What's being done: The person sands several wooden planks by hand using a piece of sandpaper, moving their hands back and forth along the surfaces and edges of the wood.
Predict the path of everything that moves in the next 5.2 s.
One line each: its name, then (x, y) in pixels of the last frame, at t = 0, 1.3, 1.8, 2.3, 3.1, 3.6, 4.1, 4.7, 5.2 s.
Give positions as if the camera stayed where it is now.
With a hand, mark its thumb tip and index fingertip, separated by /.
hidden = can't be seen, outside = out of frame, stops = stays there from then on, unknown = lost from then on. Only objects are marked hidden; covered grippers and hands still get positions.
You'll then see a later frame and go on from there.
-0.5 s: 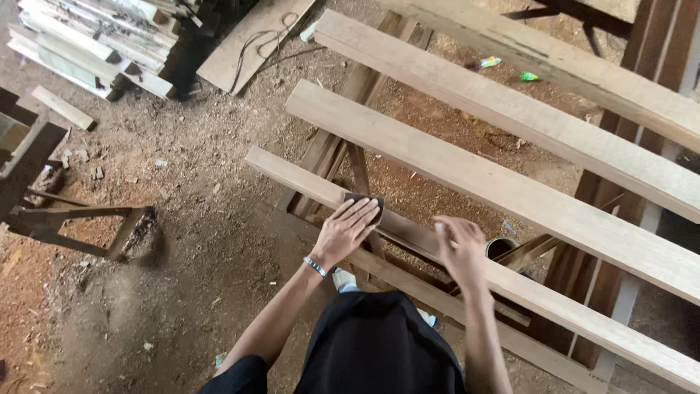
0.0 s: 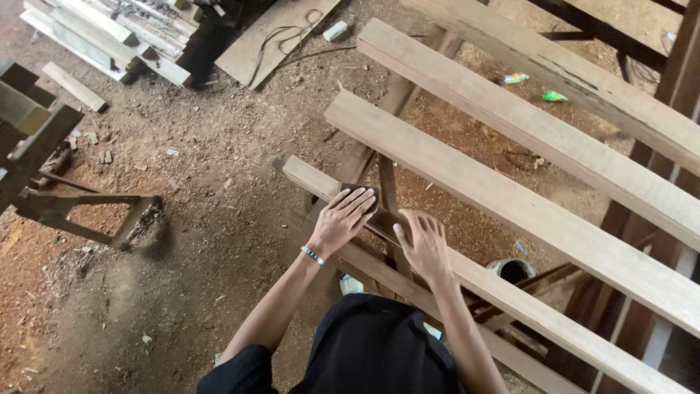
dark piece of sandpaper: (360, 198) (324, 184) (285, 163) (301, 162) (343, 193) (341, 174) (329, 174) (350, 179) (416, 220)
left hand: (368, 213)/(373, 197) (331, 198)/(338, 184) (301, 163)/(297, 152) (320, 170)/(317, 157) (357, 207)/(358, 186) (349, 185)/(350, 174) (349, 190)/(348, 173) (365, 192)/(364, 178) (421, 236)/(428, 219)
right hand: (397, 227)/(405, 211) (402, 226)/(407, 216) (406, 225)/(411, 215) (403, 225)/(411, 214) (404, 223)/(411, 211) (404, 220)/(412, 210) (405, 218)/(412, 209) (439, 243)/(451, 221) (495, 270)/(508, 259)

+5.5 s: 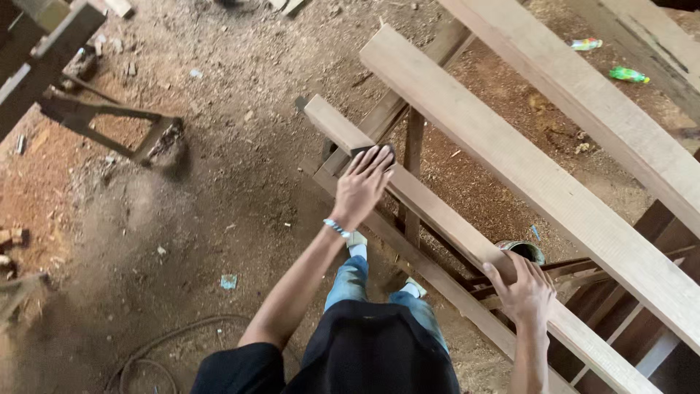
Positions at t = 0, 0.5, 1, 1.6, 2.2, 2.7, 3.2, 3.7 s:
dark piece of sandpaper: (373, 156) (405, 205) (403, 203) (403, 205) (403, 208) (409, 212) (465, 249) (484, 252)
left hand: (391, 175)/(394, 159) (416, 230)/(424, 212) (416, 225)/(420, 207) (417, 226)/(421, 208) (420, 227)/(423, 211) (426, 231)/(430, 212) (472, 264)/(482, 253) (500, 265)/(497, 247)
right hand: (488, 265)/(509, 253) (486, 283)/(508, 269) (487, 280)/(508, 266) (486, 282)/(507, 267) (484, 284)/(507, 267) (487, 288)/(509, 271) (492, 289)/(512, 264) (509, 286)/(518, 263)

